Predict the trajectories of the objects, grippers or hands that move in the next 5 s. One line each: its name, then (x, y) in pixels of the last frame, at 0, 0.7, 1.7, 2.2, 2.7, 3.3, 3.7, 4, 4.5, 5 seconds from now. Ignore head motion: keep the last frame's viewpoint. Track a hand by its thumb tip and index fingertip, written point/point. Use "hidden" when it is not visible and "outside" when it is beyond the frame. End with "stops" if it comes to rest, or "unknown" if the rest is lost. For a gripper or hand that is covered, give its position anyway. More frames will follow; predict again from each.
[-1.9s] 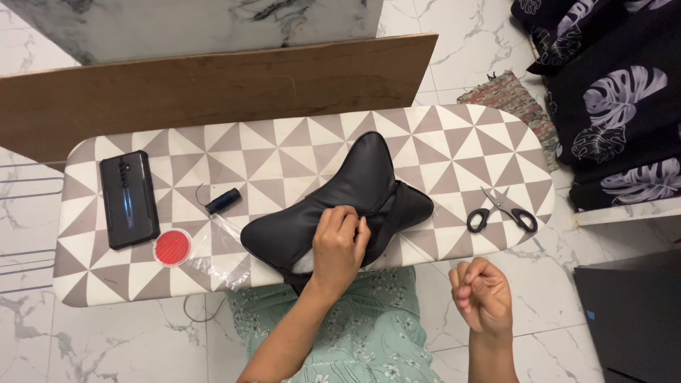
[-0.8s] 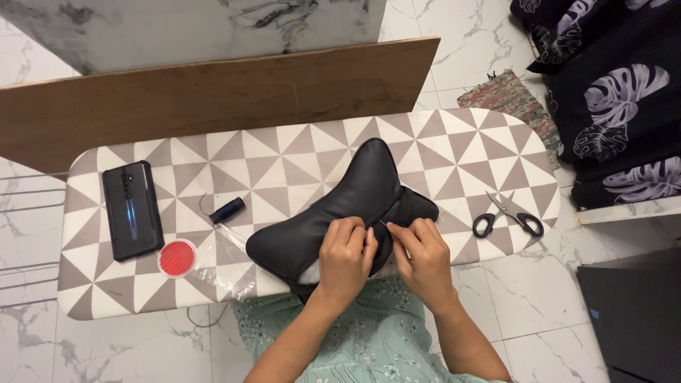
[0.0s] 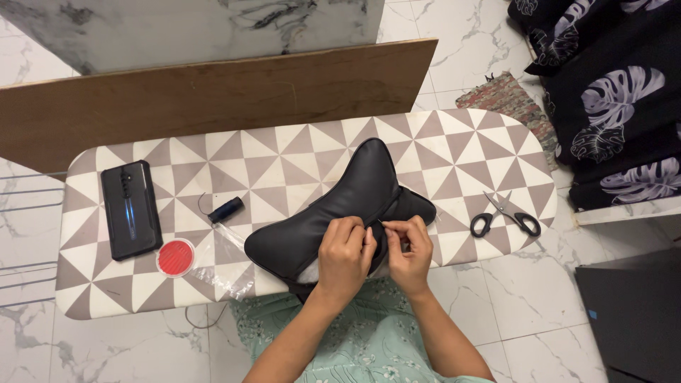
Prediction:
sewing needle with thread: (381, 223) (380, 223) (386, 221) (389, 220) (387, 226) (387, 227) (385, 239) (402, 248) (441, 269) (446, 287)
right hand: (389, 229)/(387, 225) (389, 230)/(393, 230) (372, 192)/(373, 193) (407, 217)/(399, 211) (404, 230)/(395, 219) (403, 230)/(395, 221) (393, 244)/(391, 240) (404, 244)/(403, 244) (464, 268)/(461, 265) (457, 282)/(456, 283)

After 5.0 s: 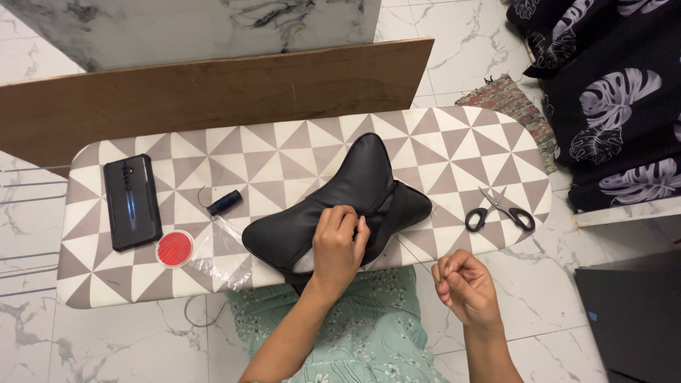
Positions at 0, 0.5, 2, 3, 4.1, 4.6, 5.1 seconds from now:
sewing needle with thread: (442, 279) (450, 237) (375, 217) (374, 215) (362, 207) (369, 211) (376, 214)
right hand: (453, 274)/(451, 275) (462, 239)/(465, 237) (382, 222)/(381, 221) (379, 219)/(378, 218) (365, 208)/(369, 206) (362, 195)/(365, 193) (401, 202)/(397, 198)

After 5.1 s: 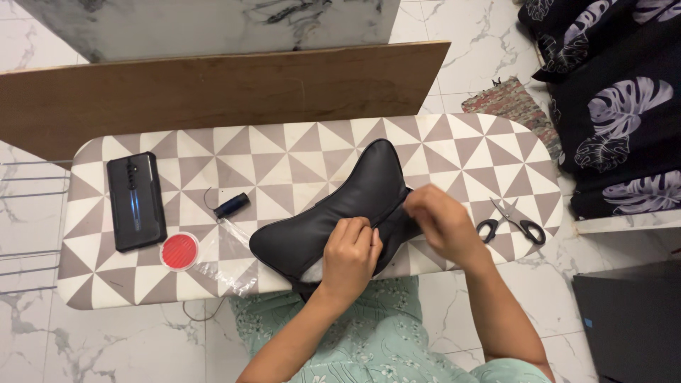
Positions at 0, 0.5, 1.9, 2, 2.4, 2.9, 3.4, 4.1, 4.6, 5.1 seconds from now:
sewing needle with thread: (386, 221) (393, 224) (440, 274) (440, 278) (439, 277) (397, 230) (387, 226) (384, 226) (378, 223) (383, 225)
right hand: (414, 210)/(409, 205) (414, 230)/(401, 218) (450, 269)/(447, 270) (449, 272)/(446, 274) (451, 270)/(447, 272) (410, 240)/(406, 232) (397, 239)/(393, 229) (392, 233)/(390, 229) (386, 229)/(385, 227) (393, 234)/(398, 235)

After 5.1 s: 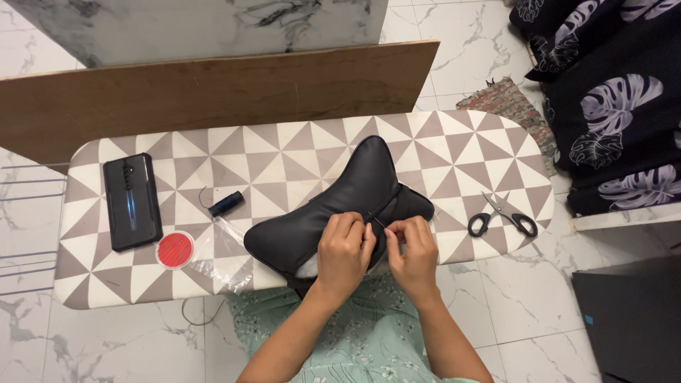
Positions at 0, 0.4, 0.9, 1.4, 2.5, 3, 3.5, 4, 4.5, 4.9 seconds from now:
sewing needle with thread: (378, 221) (368, 212) (380, 206) (392, 200) (384, 227) (384, 226) (430, 244) (429, 264) (439, 230) (381, 223)
right hand: (388, 229)/(392, 230) (376, 218)/(383, 213) (365, 210)/(372, 205) (399, 189)/(397, 189) (402, 225)/(391, 217) (392, 231)/(391, 229) (442, 240)/(439, 237) (440, 258)/(436, 259) (446, 239)/(447, 238) (394, 233)/(390, 224)

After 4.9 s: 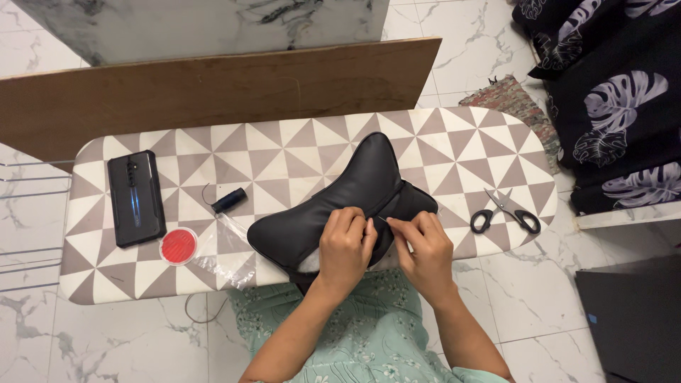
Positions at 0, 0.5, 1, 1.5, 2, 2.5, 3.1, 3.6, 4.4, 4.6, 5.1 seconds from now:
sewing needle with thread: (383, 219) (379, 218) (378, 218) (374, 218) (378, 220) (371, 209) hidden hidden (383, 216) stops
right hand: (396, 229)/(392, 220) (390, 228)/(387, 219) (386, 225)/(385, 220) (380, 222)/(379, 221) (385, 227)/(390, 228) (375, 211)/(381, 210) (365, 203)/(372, 201) (367, 210)/(374, 206) (403, 211)/(392, 205) (402, 214)/(390, 203) (399, 216)/(389, 206)

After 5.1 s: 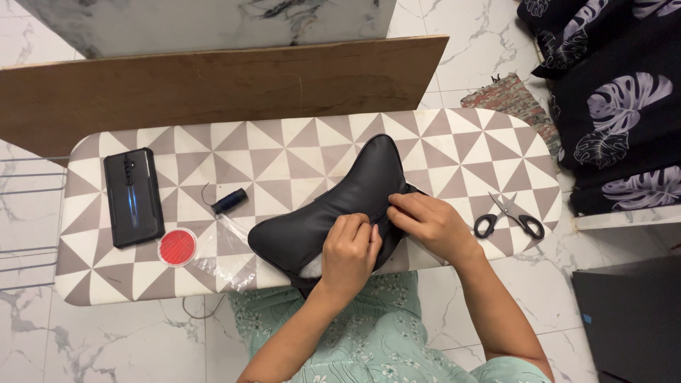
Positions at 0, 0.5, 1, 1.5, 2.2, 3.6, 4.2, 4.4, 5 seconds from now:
sewing needle with thread: (387, 217) (386, 230) (396, 234) (419, 248) (410, 264) (384, 225) (382, 225) stops
right hand: (402, 219)/(393, 209) (398, 232)/(389, 226) (409, 231)/(407, 228) (436, 244)/(428, 243) (428, 260)/(419, 263) (394, 235)/(393, 229) (392, 235)/(391, 230) (387, 234)/(388, 230) (385, 229)/(384, 229)

